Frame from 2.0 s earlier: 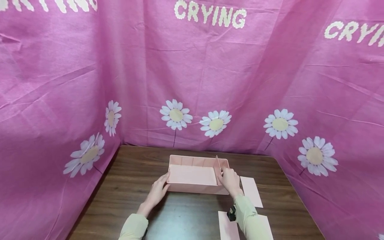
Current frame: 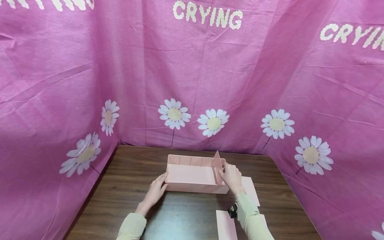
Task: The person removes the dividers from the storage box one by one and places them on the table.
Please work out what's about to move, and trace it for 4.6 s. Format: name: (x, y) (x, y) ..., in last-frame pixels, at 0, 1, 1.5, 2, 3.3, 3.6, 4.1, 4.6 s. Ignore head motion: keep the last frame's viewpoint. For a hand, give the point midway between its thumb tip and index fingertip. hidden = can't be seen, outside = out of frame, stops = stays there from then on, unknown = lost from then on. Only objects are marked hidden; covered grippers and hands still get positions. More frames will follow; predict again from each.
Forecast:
pink rectangular divider: (217, 166) (216, 165) (217, 165) (216, 166) (210, 177) (208, 180) (204, 184) (200, 189)
right hand: (227, 171) (227, 172) (227, 170) (226, 171) (221, 181) (218, 185) (214, 189) (210, 192)

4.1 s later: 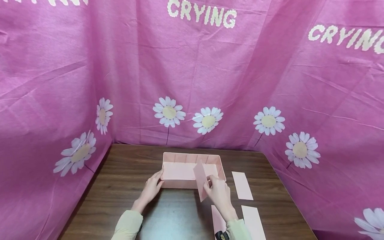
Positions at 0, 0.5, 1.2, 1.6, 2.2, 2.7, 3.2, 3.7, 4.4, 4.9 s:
pink rectangular divider: (200, 180) (197, 185) (191, 194) (190, 197) (187, 204) (183, 211) (182, 215) (179, 221) (177, 225) (176, 225)
right hand: (210, 184) (207, 188) (202, 196) (199, 200) (196, 206) (193, 212) (192, 220) (189, 228) (184, 233) (183, 235)

